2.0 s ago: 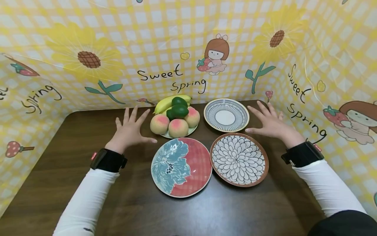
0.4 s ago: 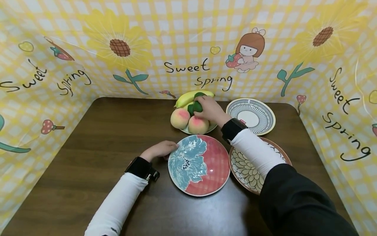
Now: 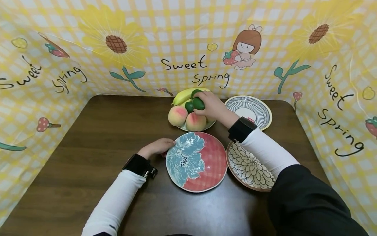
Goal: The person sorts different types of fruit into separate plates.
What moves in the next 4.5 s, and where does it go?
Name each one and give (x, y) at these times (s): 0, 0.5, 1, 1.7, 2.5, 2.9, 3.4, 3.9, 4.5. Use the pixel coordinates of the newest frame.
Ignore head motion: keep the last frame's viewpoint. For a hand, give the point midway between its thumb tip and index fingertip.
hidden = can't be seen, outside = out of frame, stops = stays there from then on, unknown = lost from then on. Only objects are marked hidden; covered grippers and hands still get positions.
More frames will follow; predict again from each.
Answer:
green lime: (199, 104) (202, 129) (202, 164) (208, 169) stops
green lime: (197, 94) (197, 94) (197, 94) (197, 94) (196, 95) (197, 93) (200, 92) (202, 114) (203, 148)
right hand: (189, 105) (191, 130) (191, 166) (191, 164) (185, 95) (189, 93) (190, 91) (192, 114) (192, 148)

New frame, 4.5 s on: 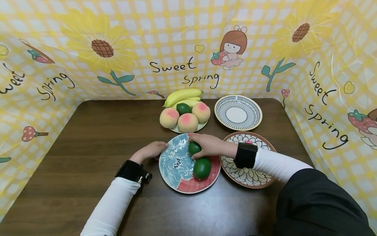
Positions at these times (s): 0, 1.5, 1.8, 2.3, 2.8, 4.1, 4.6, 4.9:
green lime: (195, 149) (190, 138) stops
green lime: (184, 109) (181, 108) (181, 108) (181, 99) (185, 96) (178, 164) stops
right hand: (184, 150) (174, 110) (175, 113) (173, 102) (175, 99) (168, 168) (171, 163) (219, 132)

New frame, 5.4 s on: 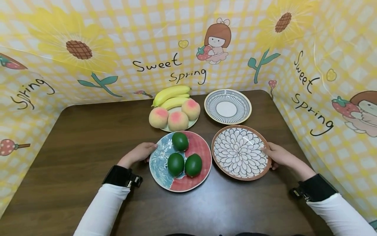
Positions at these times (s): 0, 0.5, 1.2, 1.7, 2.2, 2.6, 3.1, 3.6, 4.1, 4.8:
pink and yellow peach: (158, 117) (158, 117) (158, 117) (158, 117) (159, 117) (154, 113) (173, 105) (227, 137) (223, 152) (218, 150)
left hand: (151, 150) (149, 149) (144, 141) (156, 114) (158, 116) (153, 111) (171, 103) (221, 135) (217, 152) (217, 145)
right hand: (254, 148) (249, 148) (242, 147) (243, 146) stops

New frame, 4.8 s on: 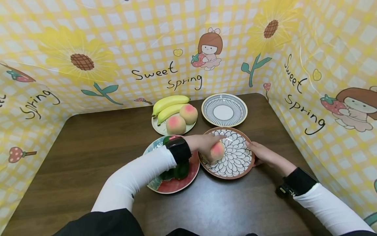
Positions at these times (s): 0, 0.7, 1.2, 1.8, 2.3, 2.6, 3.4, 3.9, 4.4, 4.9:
pink and yellow peach: (176, 125) (176, 125) (176, 125) (177, 125) (181, 118) (199, 118) (240, 158) (237, 162) stops
left hand: (213, 147) (183, 117) (174, 122) (176, 124) (179, 119) (196, 117) (237, 155) (234, 160) (237, 148) (200, 98)

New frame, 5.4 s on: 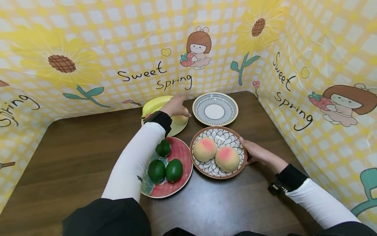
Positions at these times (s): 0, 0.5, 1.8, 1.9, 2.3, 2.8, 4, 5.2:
pink and yellow peach: (181, 115) (182, 115) (223, 123) (225, 127) (224, 136) (224, 138) stops
yellow banana: (157, 102) (157, 102) (157, 102) (157, 102) (157, 102) (157, 102) (161, 104) (191, 88)
left hand: (184, 107) (181, 115) (222, 122) (223, 127) (224, 135) (225, 131) (152, 104) (181, 91)
right hand: (231, 142) (232, 141) (233, 141) (233, 141) (232, 141) (235, 120) (220, 118) (219, 115)

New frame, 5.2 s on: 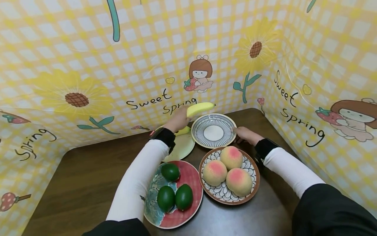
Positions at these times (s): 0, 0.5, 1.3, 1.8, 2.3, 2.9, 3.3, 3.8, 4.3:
yellow banana: (196, 109) (222, 125) (225, 129) (222, 132) stops
yellow banana: (180, 131) (180, 131) (180, 131) (180, 131) (180, 131) (176, 130) (177, 129) (192, 110) (217, 118)
left hand: (186, 112) (212, 129) (216, 133) (201, 115) (166, 126) (168, 134) (166, 132) (185, 116) (208, 121)

